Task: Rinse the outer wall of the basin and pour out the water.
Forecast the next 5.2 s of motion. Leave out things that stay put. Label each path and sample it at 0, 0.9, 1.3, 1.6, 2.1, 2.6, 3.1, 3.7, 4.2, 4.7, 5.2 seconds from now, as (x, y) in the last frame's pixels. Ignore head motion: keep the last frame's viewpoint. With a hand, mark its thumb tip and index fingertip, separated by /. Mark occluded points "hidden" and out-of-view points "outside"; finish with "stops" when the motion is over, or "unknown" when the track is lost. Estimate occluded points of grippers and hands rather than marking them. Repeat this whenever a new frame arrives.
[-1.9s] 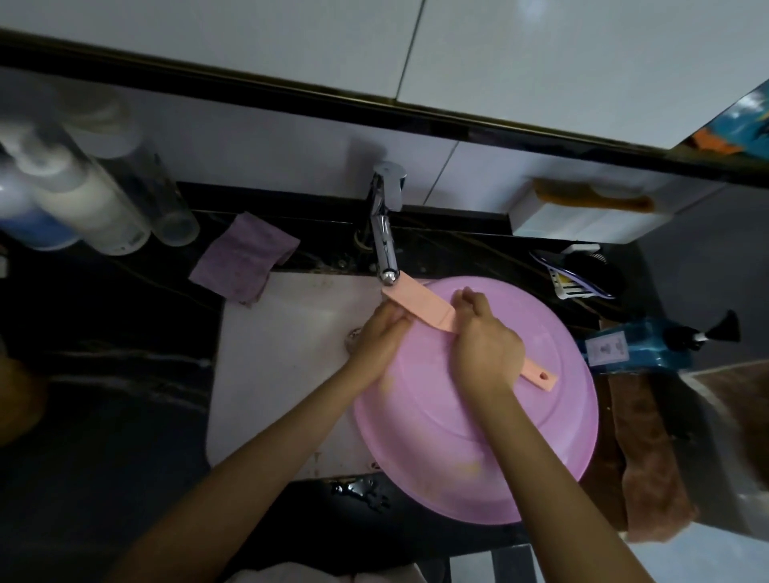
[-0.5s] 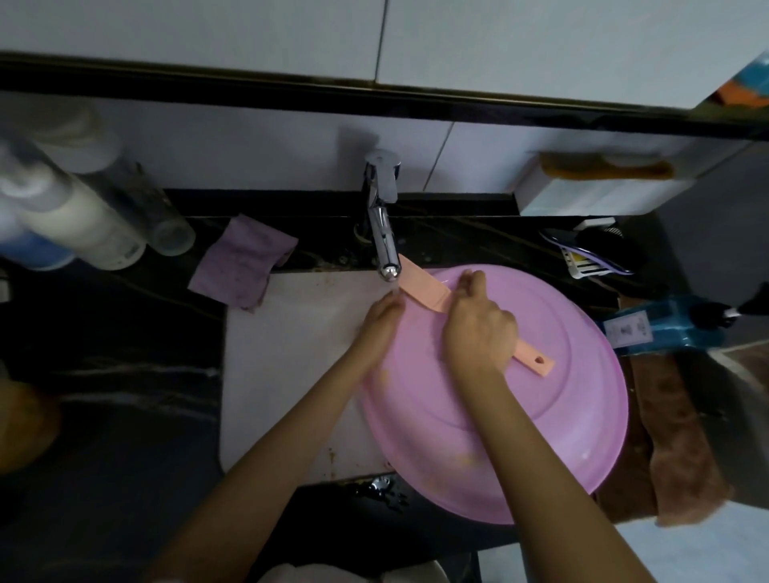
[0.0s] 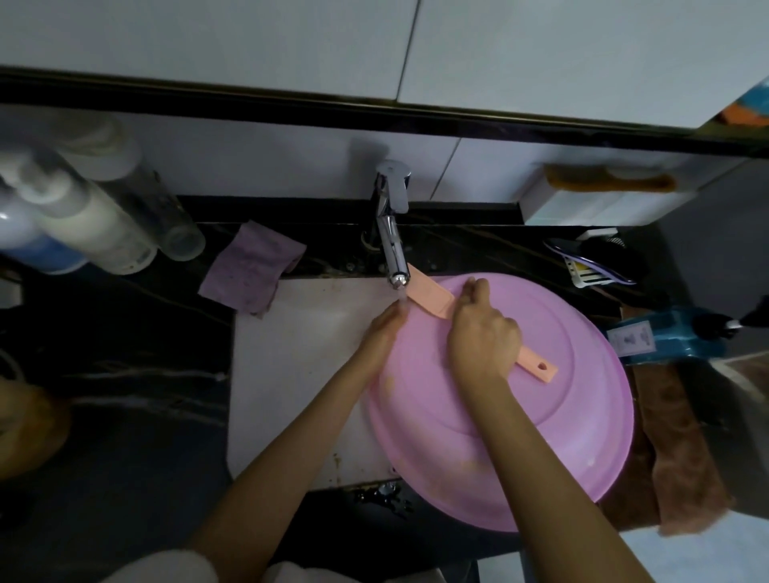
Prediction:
pink plastic basin: (500, 400) (497, 398) (494, 395) (496, 394) (483, 401) (482, 401) (480, 401) (472, 396) (468, 392) (475, 391) (476, 403)
peach scrub brush: (473, 321) (479, 322) (480, 322) (478, 320) (491, 332) (488, 325) (492, 328) (490, 329) (487, 326) (476, 319) (502, 342)
left hand: (407, 312)/(414, 312) (391, 312)/(404, 322) (403, 312)/(418, 320) (382, 375)/(379, 350) (380, 332)/(394, 336) (390, 308)/(407, 319) (387, 328)/(403, 322) (394, 308)/(409, 303) (397, 302)/(411, 305) (360, 386)/(366, 367) (362, 340)/(382, 345)
right hand: (475, 329)/(474, 314) (480, 328)/(482, 298) (487, 313)/(491, 278) (487, 312)/(490, 278) (500, 331)/(501, 286) (491, 315)/(482, 278) (493, 324)/(488, 292) (493, 328)/(489, 299) (493, 325)/(490, 292) (485, 312)/(480, 301) (500, 336)/(507, 299)

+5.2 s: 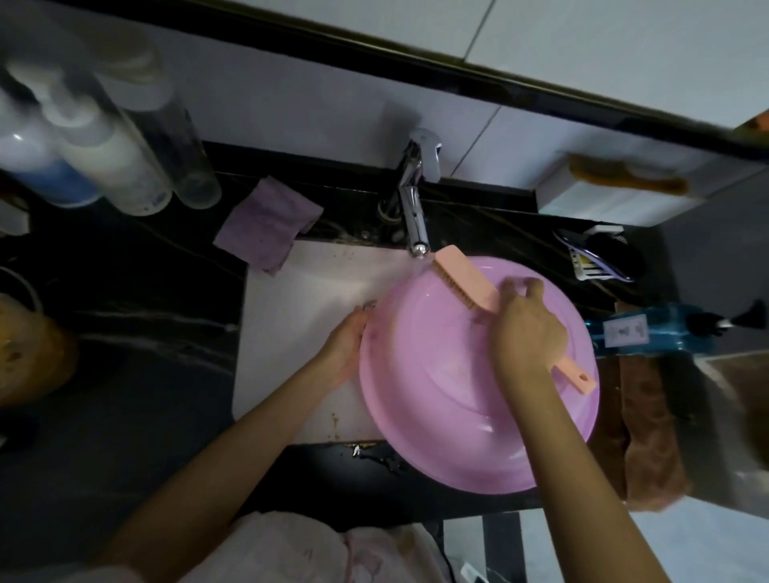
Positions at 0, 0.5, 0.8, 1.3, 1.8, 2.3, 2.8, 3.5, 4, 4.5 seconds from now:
pink plastic basin: (478, 374) (473, 370) (470, 367) (471, 363) (468, 361) (464, 359) (464, 356) (465, 359) (474, 369) (470, 371)
peach scrub brush: (509, 319) (510, 308) (505, 306) (505, 304) (505, 304) (502, 304) (508, 303) (502, 303) (503, 324) (499, 324)
left hand: (372, 306)/(390, 312) (402, 269)/(409, 267) (419, 262)/(431, 269) (405, 280)/(416, 286) (409, 271)/(425, 276) (392, 287)/(404, 277) (386, 305)/(388, 283) (367, 346)/(335, 328) (391, 286)/(405, 297) (404, 277)/(405, 290)
right hand: (509, 312)/(518, 278) (510, 300)/(511, 262) (510, 298)/(509, 261) (512, 297)/(510, 262) (511, 299)/(511, 266) (507, 298)/(511, 267) (515, 301)/(518, 268) (513, 303)/(516, 272) (512, 315)/(513, 281) (511, 309)/(512, 279)

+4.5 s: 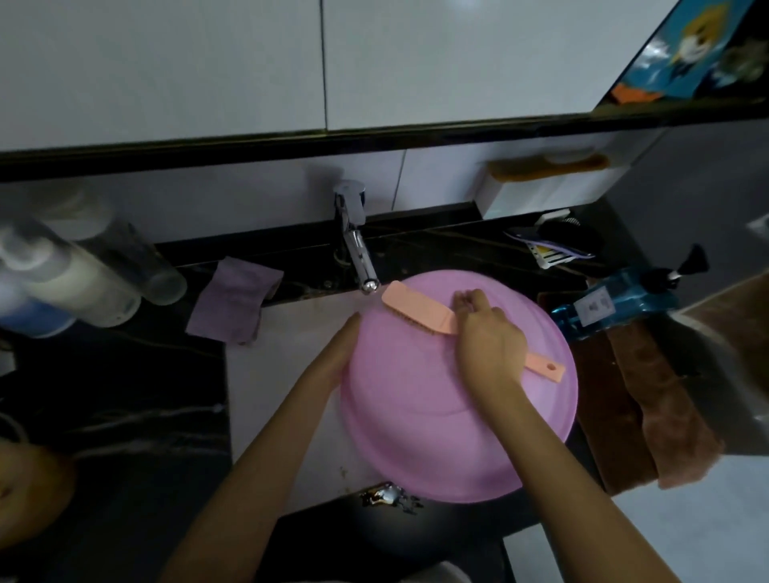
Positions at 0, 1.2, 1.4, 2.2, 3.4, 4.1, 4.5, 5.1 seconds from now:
pink plastic basin: (458, 385) (455, 377) (454, 378) (354, 400) (345, 390) (350, 392) (357, 391) (343, 401)
peach scrub brush: (469, 332) (473, 329) (472, 331) (414, 350) (515, 349) (587, 338) (603, 332) (628, 335)
left hand: (374, 311)/(381, 322) (385, 295)/(397, 287) (379, 306)/(391, 311) (261, 382)/(272, 380) (248, 355)/(230, 367) (249, 379)/(245, 393) (253, 394)/(253, 403) (245, 397)/(240, 403)
right hand: (475, 316)/(469, 286) (488, 332)/(481, 299) (489, 323)/(481, 289) (388, 341)/(375, 318) (430, 361)/(411, 343) (523, 327)/(522, 325) (542, 330)/(558, 292) (372, 304)/(363, 296)

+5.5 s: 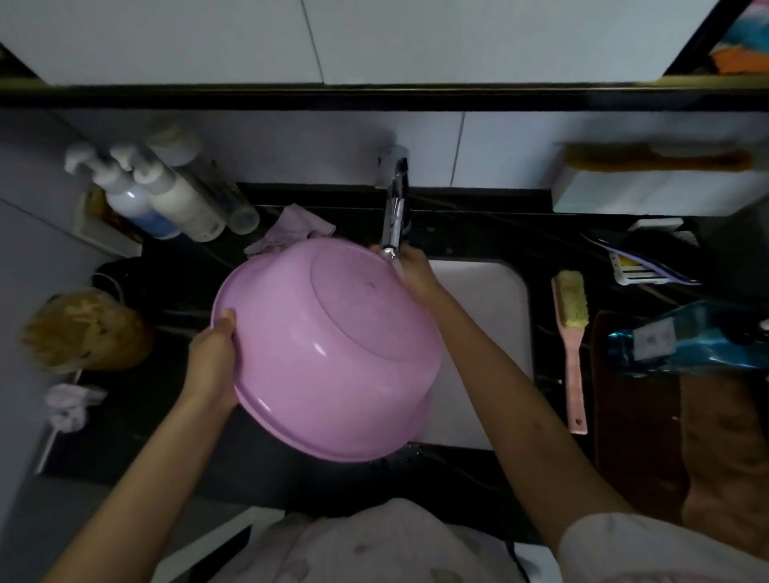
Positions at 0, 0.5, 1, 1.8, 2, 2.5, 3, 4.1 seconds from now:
pink plastic basin: (330, 346) (333, 347) (350, 358) (477, 369) (475, 366) (480, 360) (518, 372) (409, 474)
chrome faucet lever: (389, 166) (389, 166) (389, 166) (389, 166) (389, 166) (389, 166) (383, 170) (380, 254)
left hand: (232, 307)/(240, 312) (237, 346)/(249, 349) (248, 343)/(260, 344) (392, 302)/(393, 307) (408, 272)/(405, 280) (368, 320)/(376, 327) (370, 203)/(386, 173) (223, 398)/(284, 395)
right hand: (380, 262)/(374, 263) (430, 334)/(422, 337) (439, 309)/(439, 312) (631, 364)/(620, 359) (634, 371)/(600, 376) (622, 367)/(609, 356) (704, 393)/(674, 378) outside/(439, 580)

